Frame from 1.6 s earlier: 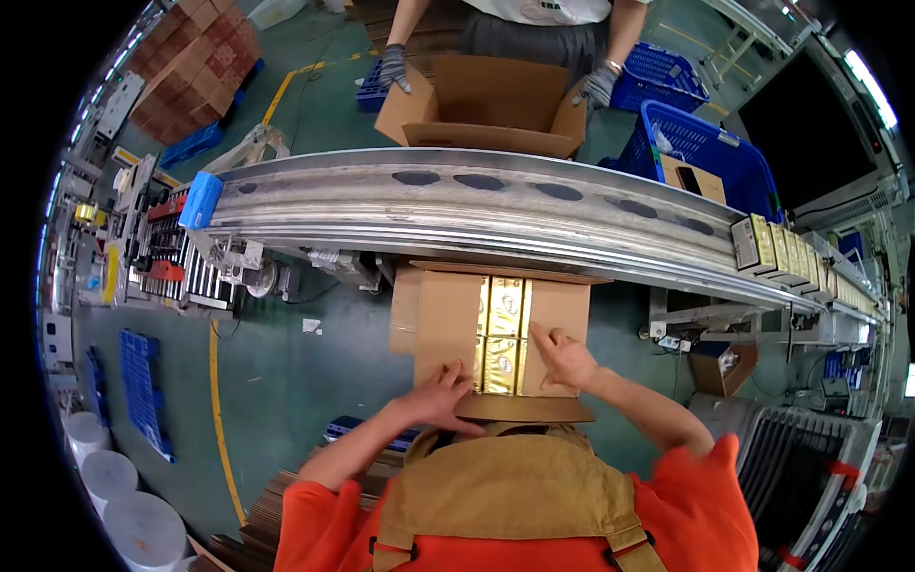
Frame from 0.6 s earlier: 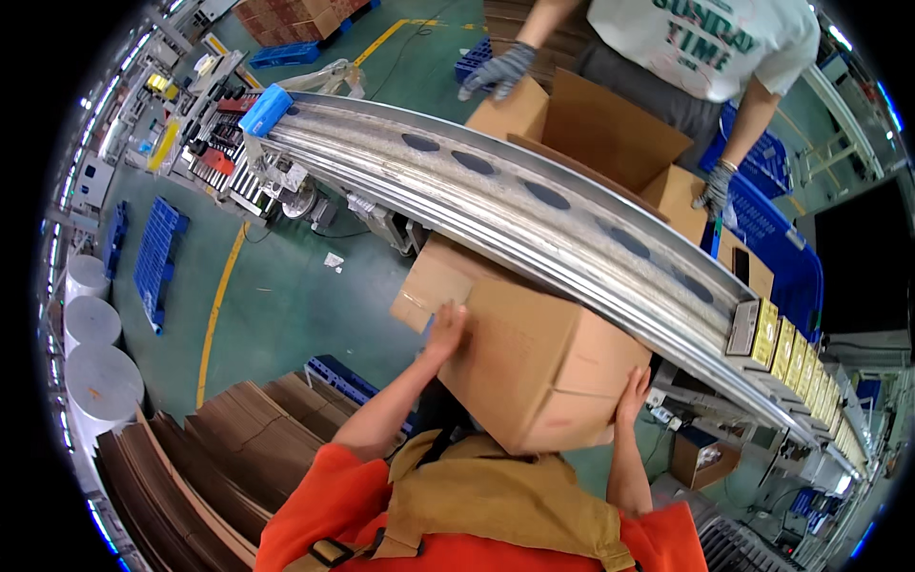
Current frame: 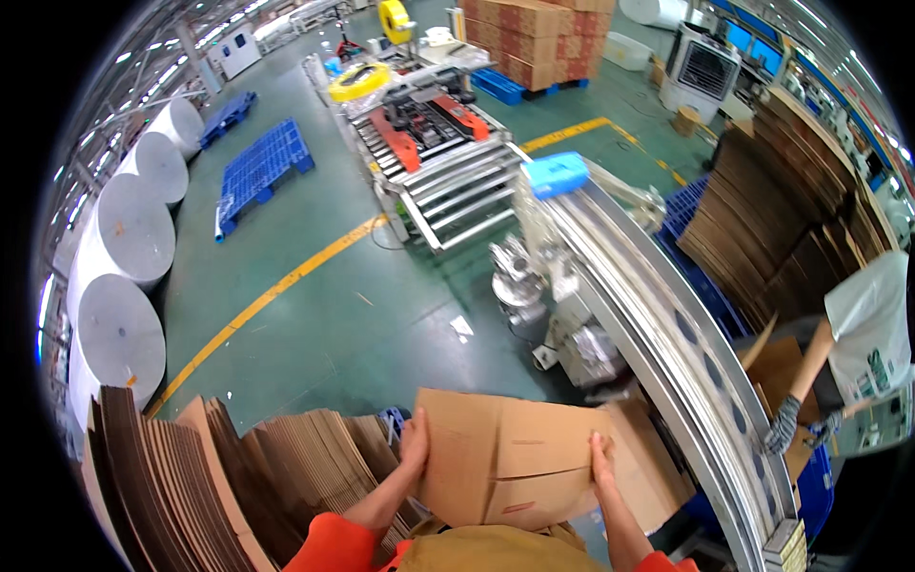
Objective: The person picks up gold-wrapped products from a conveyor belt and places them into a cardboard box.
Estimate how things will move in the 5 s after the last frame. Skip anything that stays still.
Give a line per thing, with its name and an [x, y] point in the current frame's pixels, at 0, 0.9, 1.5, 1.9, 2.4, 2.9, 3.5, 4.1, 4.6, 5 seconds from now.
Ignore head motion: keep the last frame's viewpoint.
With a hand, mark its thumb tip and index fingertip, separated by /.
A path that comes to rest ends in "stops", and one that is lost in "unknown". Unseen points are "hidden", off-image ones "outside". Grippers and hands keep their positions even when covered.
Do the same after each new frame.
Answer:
brown cardboard box: [508, 458] [426, 169] [452, 105] [444, 90] [444, 100] hidden hidden hidden hidden hidden
left hand: [421, 413]/[422, 422] [397, 159]/[402, 174] [467, 135]/[474, 123] [448, 120]/[454, 107] [422, 188]/[430, 178] [498, 356]/[507, 356] [570, 476]/[578, 470] [578, 505]/[585, 503] [561, 516]/[569, 514] [592, 553]/[602, 553]
right hand: [597, 435]/[601, 436] [500, 194]/[513, 215] [485, 153]/[495, 168] [465, 133]/[476, 148] [435, 162]/[438, 171] outside outside outside outside unknown

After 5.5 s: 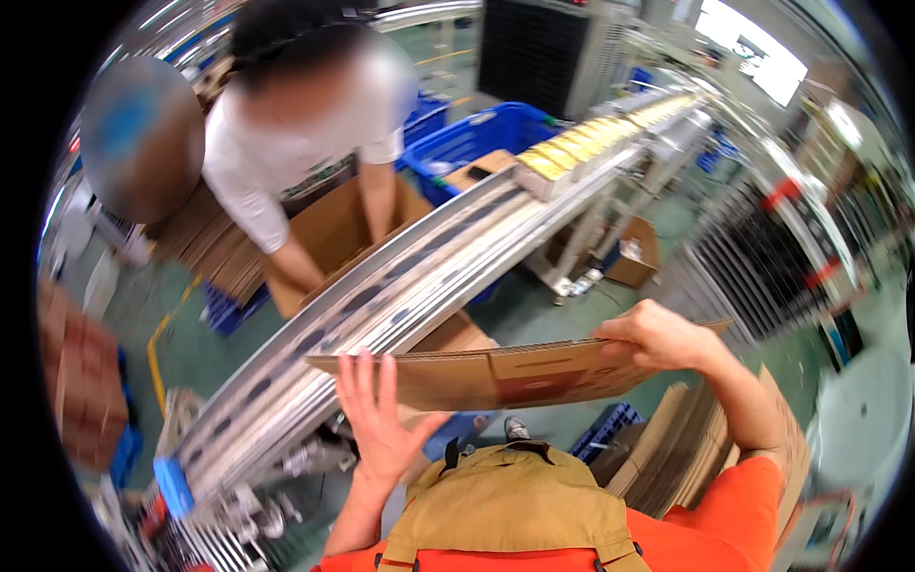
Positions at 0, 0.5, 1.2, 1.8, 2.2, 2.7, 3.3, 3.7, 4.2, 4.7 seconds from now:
brown cardboard box with red print: [500, 375] [485, 376] [499, 362] [507, 381] [488, 402] [417, 450] [439, 398] [467, 381] [474, 366] [473, 365]
left hand: [441, 412]/[389, 359] [375, 388]/[313, 425] [424, 499]/[380, 440] [505, 450]/[470, 432] [452, 430]/[423, 414] [356, 513]/[370, 496] [389, 420]/[374, 421] [364, 438]/[376, 442] [383, 424]/[384, 434] [406, 403]/[401, 412]
right hand: [621, 352]/[602, 338] [547, 369]/[504, 348] [537, 324]/[557, 318] [484, 305]/[465, 284] [491, 298]/[494, 308] [496, 404]/[482, 392] [493, 325]/[502, 281] [533, 294]/[537, 309] [523, 311]/[537, 284] [520, 327]/[522, 321]

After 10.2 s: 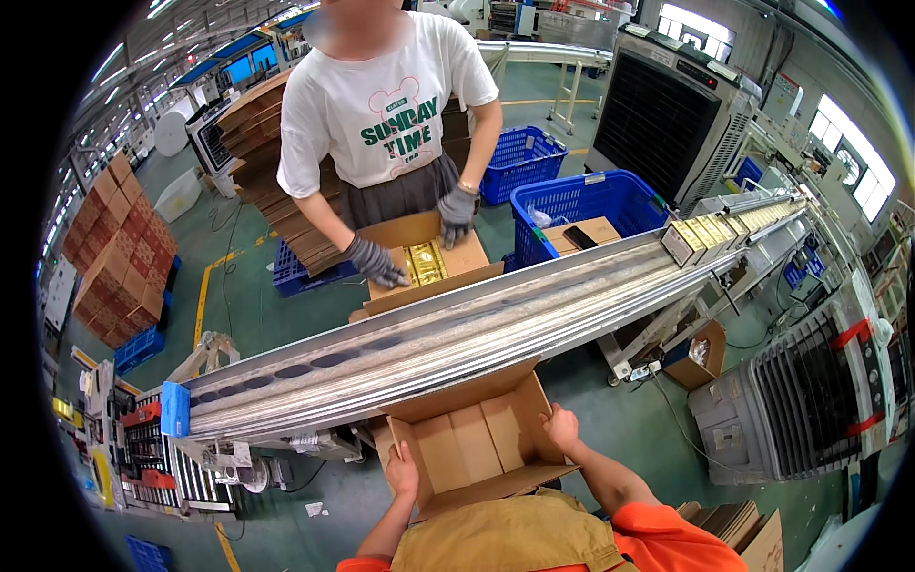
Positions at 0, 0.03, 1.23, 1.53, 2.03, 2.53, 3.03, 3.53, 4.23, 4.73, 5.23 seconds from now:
brown cardboard box with red print: [472, 440] [472, 440] [467, 438] [464, 438] [465, 439] [467, 445] [506, 449] stops
row of five gold packs: hidden hidden [685, 244] [685, 244] [685, 244] [685, 244] [631, 263] [504, 318] [497, 466] [508, 457] [508, 457]
row of five gold packs: hidden hidden hidden hidden hidden hidden [698, 244] [698, 244] [698, 244] [698, 244] [649, 275]
left hand: [404, 444]/[395, 445] [404, 444]/[395, 445] [399, 444]/[394, 446] [398, 444]/[390, 445] [399, 443]/[389, 445] [398, 448]/[378, 450] [496, 350]/[491, 361] [457, 351]/[420, 337] [463, 494]/[453, 489] [509, 468]/[500, 462] [600, 315]/[594, 315]
right hand: [541, 416]/[552, 414] [541, 416]/[553, 414] [538, 416]/[548, 414] [538, 417]/[547, 414] [537, 416]/[546, 416] [656, 288]/[665, 283] [656, 254]/[671, 245] [555, 310]/[572, 282] [539, 451]/[541, 451] [557, 410]/[555, 406] [698, 238]/[707, 244]

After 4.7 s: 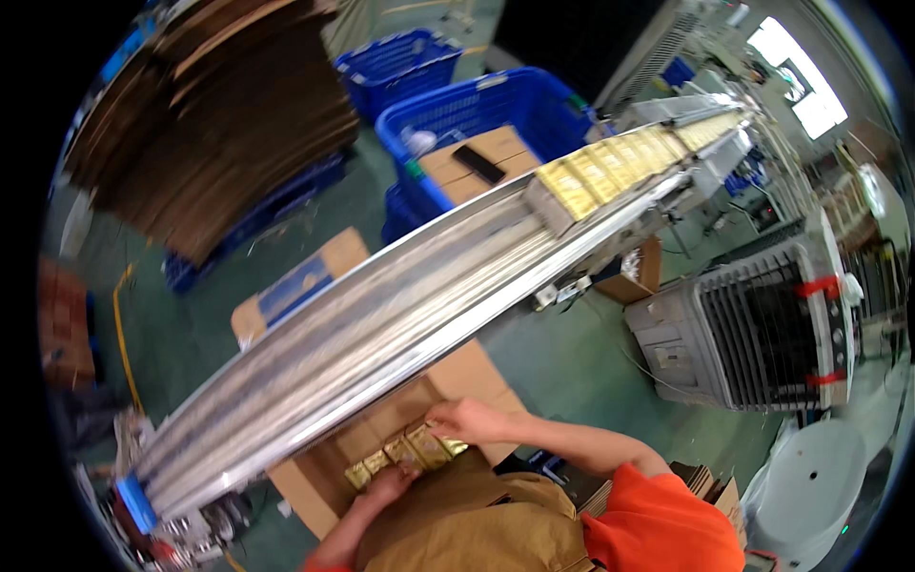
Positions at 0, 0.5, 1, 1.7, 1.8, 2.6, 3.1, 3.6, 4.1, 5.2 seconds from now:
row of five gold packs: [593, 179] [577, 190] [393, 295] [387, 437] [397, 434] [390, 424] stops
row of five gold packs: hidden [628, 163] [628, 163] [628, 163] [628, 163] [628, 163] [585, 184] [395, 290] [402, 481] [428, 464]
left hand: [415, 473]/[407, 462] [470, 318]/[466, 310] [347, 341]/[324, 327] [370, 454]/[336, 454] [374, 440]/[350, 439] [402, 453]/[389, 442] [448, 355]/[441, 340] [341, 328]/[317, 322] [365, 510]/[327, 493] [494, 359]/[484, 345]
right hand: [442, 428]/[441, 418] [627, 160]/[639, 167] [458, 270]/[471, 235] [421, 422]/[446, 384] [417, 411]/[438, 382] [486, 345]/[485, 333] [635, 148]/[649, 153] [460, 257]/[477, 219] [449, 456]/[464, 409] [664, 186]/[667, 187]

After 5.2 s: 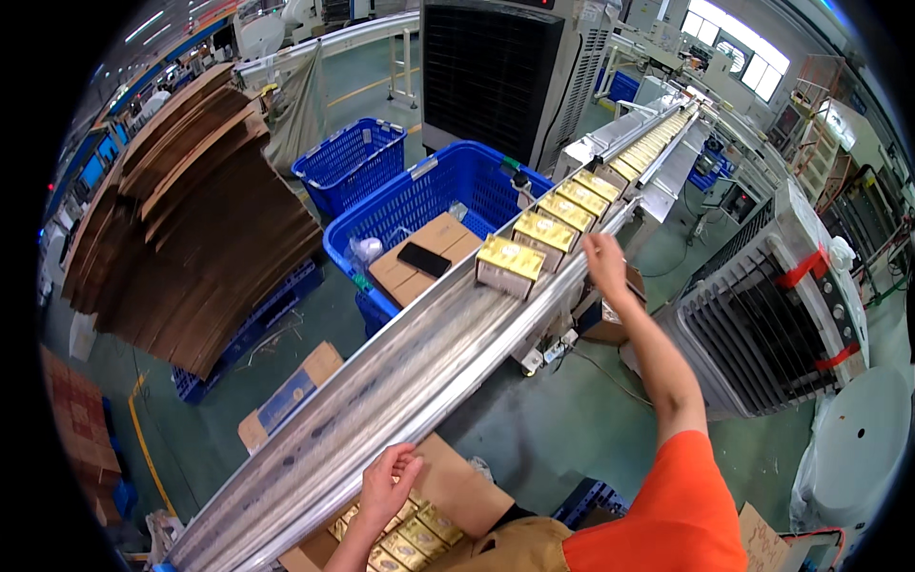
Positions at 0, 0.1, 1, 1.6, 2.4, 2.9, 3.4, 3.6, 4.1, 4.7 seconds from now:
row of five gold packs: [555, 229] [555, 229] [362, 400] [368, 554] [375, 520] stops
row of five gold packs: [635, 162] [635, 162] [635, 162] [635, 162] [635, 162] [635, 162] [635, 162] [537, 247] [524, 256] [317, 495]
left hand: [419, 465]/[411, 453] [422, 436]/[414, 422] [334, 440]/[318, 425] outside/[334, 571] [365, 537]/[330, 538] [394, 559]/[355, 540] [409, 537]/[395, 527] [432, 496]/[422, 485] [417, 409]/[405, 396] [311, 492]/[287, 483]
right hand: [581, 243]/[586, 242] [592, 214]/[600, 210] [411, 366]/[425, 327] [408, 538]/[420, 492] [432, 530]/[419, 493] [429, 534]/[422, 509] [575, 280]/[585, 267] [584, 210]/[599, 199] [558, 216]/[578, 192] [383, 428]/[398, 372]

